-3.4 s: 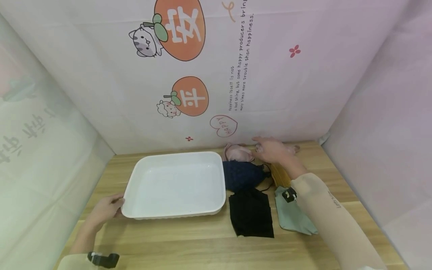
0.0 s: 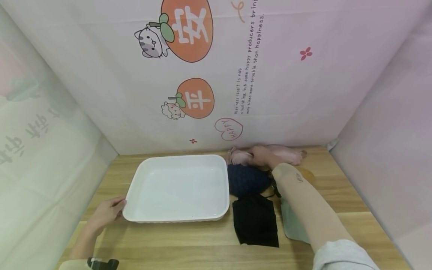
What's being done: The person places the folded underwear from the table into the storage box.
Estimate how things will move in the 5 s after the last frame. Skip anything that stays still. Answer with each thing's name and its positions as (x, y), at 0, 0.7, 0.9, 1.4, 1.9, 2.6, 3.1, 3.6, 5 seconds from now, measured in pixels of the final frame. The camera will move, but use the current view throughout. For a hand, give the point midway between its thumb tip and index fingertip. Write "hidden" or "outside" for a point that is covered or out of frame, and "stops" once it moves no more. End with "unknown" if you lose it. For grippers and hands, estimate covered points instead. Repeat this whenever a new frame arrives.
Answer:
pink bra with thin straps: hidden (240, 153) (240, 150) (242, 145) (240, 138) (232, 134) (218, 137) (201, 142) (166, 160)

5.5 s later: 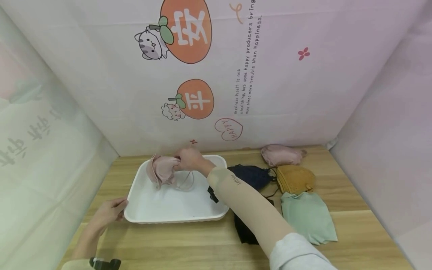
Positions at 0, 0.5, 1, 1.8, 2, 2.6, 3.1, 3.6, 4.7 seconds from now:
pink bra with thin straps: (163, 170) (160, 176) (161, 178) (163, 182) stops
right hand: (179, 167) (174, 171) (175, 173) (173, 170) (173, 168) (177, 166) (180, 162) (186, 159) (204, 150)

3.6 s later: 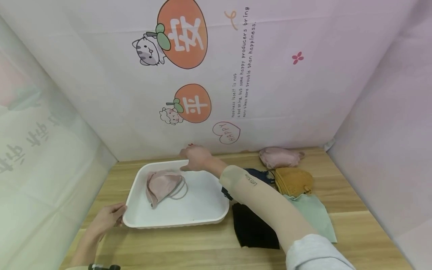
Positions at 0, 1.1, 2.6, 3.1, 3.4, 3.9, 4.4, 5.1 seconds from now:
right hand: (185, 163) (202, 153) (227, 144) (235, 142) (238, 141) (245, 140) (253, 138) (265, 138)

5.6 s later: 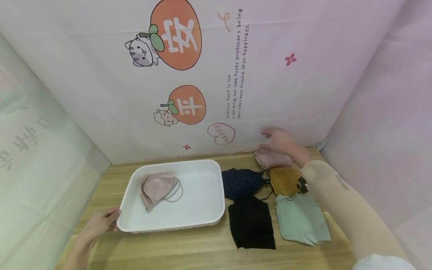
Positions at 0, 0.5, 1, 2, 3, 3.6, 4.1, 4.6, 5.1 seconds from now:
folded pink bra: (273, 157) (273, 157) (273, 157) (273, 157) (271, 157) (271, 157) (269, 156) (269, 155) (266, 151)
right hand: (264, 139) (270, 141) (273, 143) (281, 149) (280, 154) stops

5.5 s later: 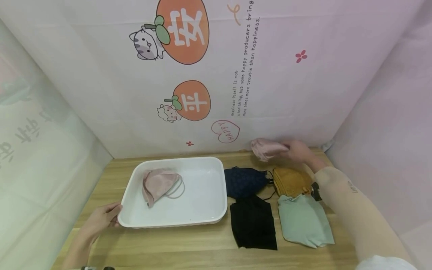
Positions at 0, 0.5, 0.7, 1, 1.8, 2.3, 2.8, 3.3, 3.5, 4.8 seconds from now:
folded pink bra: (269, 149) (265, 147) (262, 145) (259, 145) (247, 144) (239, 143) (233, 145) (225, 145) (222, 145) (204, 151)
right hand: (283, 151) (278, 148) (275, 147) (271, 145) (261, 147) (252, 145) (246, 146) (240, 147) (237, 147) (220, 151)

